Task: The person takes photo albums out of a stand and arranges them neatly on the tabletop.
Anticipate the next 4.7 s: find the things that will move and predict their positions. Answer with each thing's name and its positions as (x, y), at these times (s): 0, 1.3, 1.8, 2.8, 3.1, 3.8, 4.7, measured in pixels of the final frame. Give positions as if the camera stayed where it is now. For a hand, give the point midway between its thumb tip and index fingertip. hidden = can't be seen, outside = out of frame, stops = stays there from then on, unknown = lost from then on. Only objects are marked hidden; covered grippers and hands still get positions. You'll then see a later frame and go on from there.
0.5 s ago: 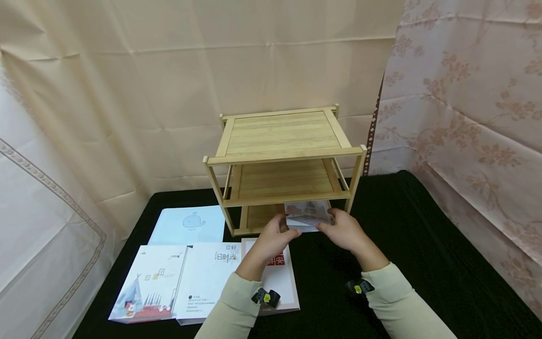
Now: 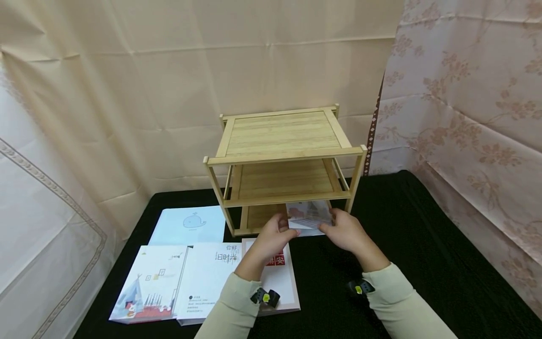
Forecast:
white illustrated photo album with red spine: (309, 218) (310, 224) (310, 224) (311, 227) (311, 230) (314, 237) (321, 251)
left hand: (295, 221) (294, 227) (293, 226) (287, 221) (286, 224) (288, 226) (295, 240)
right hand: (324, 218) (326, 232) (327, 226) (329, 223) (330, 227) (331, 238) (336, 255)

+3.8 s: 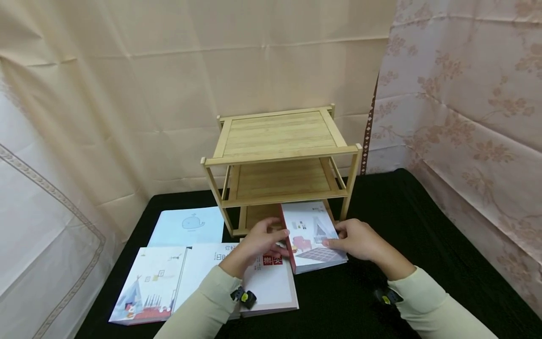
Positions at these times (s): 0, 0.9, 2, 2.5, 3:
white illustrated photo album with red spine: (312, 235) (318, 249) (320, 263) (322, 267) (323, 267)
left hand: (286, 225) (293, 239) (298, 258) (298, 262) (299, 263)
right hand: (328, 236) (334, 253) (337, 268) stops

